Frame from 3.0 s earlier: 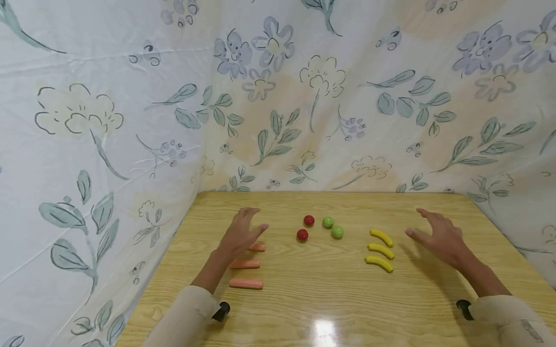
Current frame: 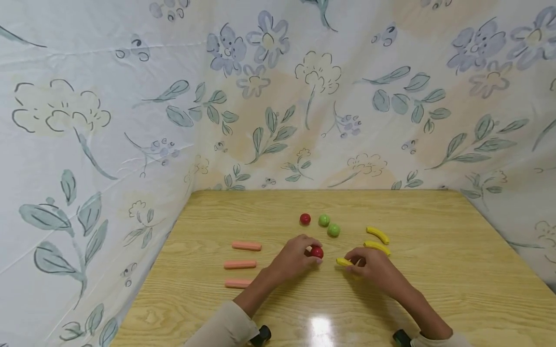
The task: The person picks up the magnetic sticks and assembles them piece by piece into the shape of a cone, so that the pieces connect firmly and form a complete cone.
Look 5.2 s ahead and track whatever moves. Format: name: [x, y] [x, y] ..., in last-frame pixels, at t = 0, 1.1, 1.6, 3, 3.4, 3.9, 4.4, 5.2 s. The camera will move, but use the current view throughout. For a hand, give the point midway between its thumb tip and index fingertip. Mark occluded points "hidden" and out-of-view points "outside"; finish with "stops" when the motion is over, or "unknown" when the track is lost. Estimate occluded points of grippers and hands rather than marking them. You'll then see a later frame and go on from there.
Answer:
red magnetic ball: [317, 253] [325, 261] [326, 262] [335, 270] [337, 276] stops
curved yellow magnetic stick: [348, 263] [341, 273] [343, 275] [326, 285] stops
left hand: [324, 255] [330, 265] [326, 263] [325, 288] [331, 287] stops
right hand: [347, 267] [339, 272] [338, 267] [335, 271] [337, 279] [359, 252] [371, 246] [376, 253]

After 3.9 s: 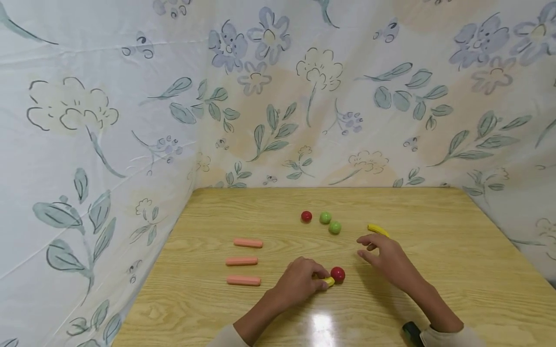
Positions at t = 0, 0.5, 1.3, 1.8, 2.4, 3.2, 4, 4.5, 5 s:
red magnetic ball: [338, 275] [338, 275] [337, 275] [339, 276] [340, 278] [341, 278] [346, 279] [352, 277] [353, 274]
curved yellow magnetic stick: [328, 282] [327, 282] [328, 283] [329, 285] [329, 286] [330, 285] [335, 292] [348, 295] [351, 294]
curved yellow magnetic stick: [379, 243] [379, 243] [376, 252] [374, 256] [358, 264] [351, 264] [349, 262] [343, 260] [341, 258]
left hand: [331, 284] [332, 285] [332, 285] [333, 288] [334, 287] [334, 288] [334, 297] [347, 304] [354, 305]
right hand: [360, 249] [372, 242] [377, 250] [374, 255] [358, 257] [352, 258] [349, 259] [343, 258] [341, 258]

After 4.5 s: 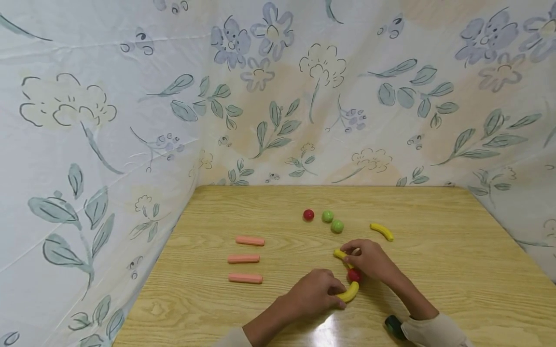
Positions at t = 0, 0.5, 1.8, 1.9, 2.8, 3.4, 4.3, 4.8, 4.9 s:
red magnetic ball: [308, 215] [308, 215] [308, 215] [309, 214] [309, 223] [312, 231] [323, 250] [327, 251] [328, 251]
left hand: [349, 303] [355, 303] [314, 213] [314, 213] [317, 224] [319, 232] [329, 251] stops

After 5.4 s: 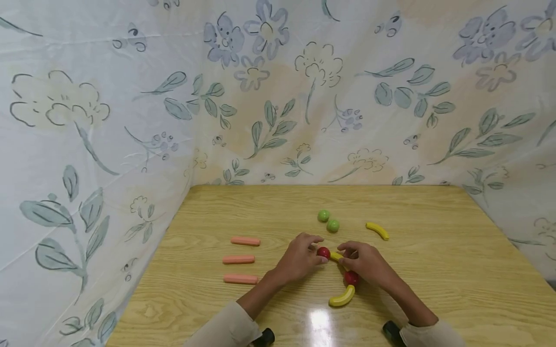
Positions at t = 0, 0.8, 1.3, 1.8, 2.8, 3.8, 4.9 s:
red magnetic ball: [350, 279] [352, 280] [345, 287] [323, 279] [302, 263] [303, 261] [299, 260]
red magnetic ball: [323, 254] [324, 254] [339, 252] [346, 257] [337, 275] stops
curved yellow magnetic stick: [343, 298] [348, 297] [329, 291] [309, 271] [305, 246] [306, 244] [302, 244]
curved yellow magnetic stick: [340, 258] [347, 266] [352, 271] [342, 278] [316, 279] [312, 277] [322, 273]
left hand: [329, 251] [349, 302] [329, 292] [311, 264] [310, 241] [314, 241] [340, 276]
right hand: [341, 258] [324, 252] [338, 250] [343, 257] [336, 277] [337, 270] [375, 230]

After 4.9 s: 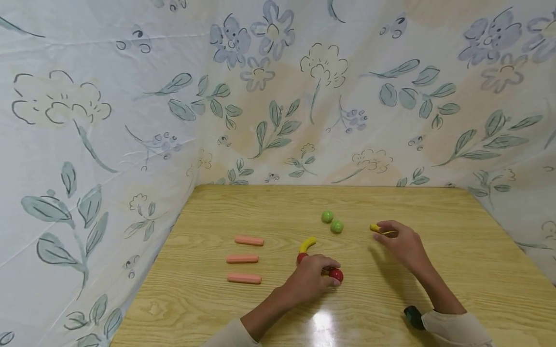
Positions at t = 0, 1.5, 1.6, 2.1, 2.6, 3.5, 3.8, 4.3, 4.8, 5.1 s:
curved yellow magnetic stick: [381, 229] [376, 236] [377, 236] [379, 242] [377, 246] [352, 263] stops
left hand: [344, 276] [343, 278] [343, 277] [344, 276] [343, 275] [344, 274] [344, 274] [341, 263] [319, 244] [314, 244]
right hand: [379, 231] [380, 236] [380, 237] [382, 241] [378, 244] [356, 256] [354, 256] [353, 256] stops

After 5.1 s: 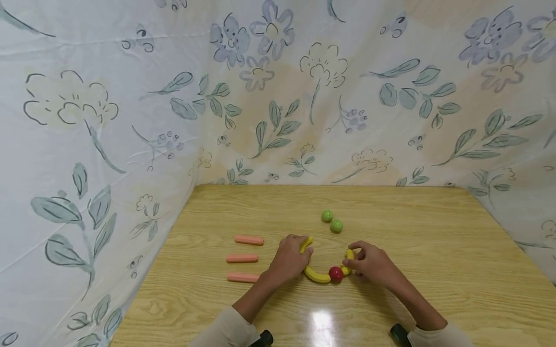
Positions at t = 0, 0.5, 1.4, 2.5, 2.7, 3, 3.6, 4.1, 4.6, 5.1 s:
red magnetic ball: [335, 274] [351, 275] [350, 277] [351, 277] stops
curved yellow magnetic stick: [305, 244] [311, 260] [315, 257] [314, 258] [314, 258] [314, 258] [314, 260] [317, 259] [317, 261] [315, 268]
curved yellow magnetic stick: [316, 277] [336, 287] [336, 287] [335, 288] [335, 288] [335, 288] [335, 287] [338, 287] stops
green magnetic ball: [336, 226] [336, 226] [336, 226] [336, 226] [336, 225] [338, 229] [333, 235] [330, 234] [328, 238] [332, 246]
left hand: [312, 245] [316, 258] [319, 256] [339, 225] [343, 226] [344, 230] [339, 236] [336, 234] [334, 239] [338, 248]

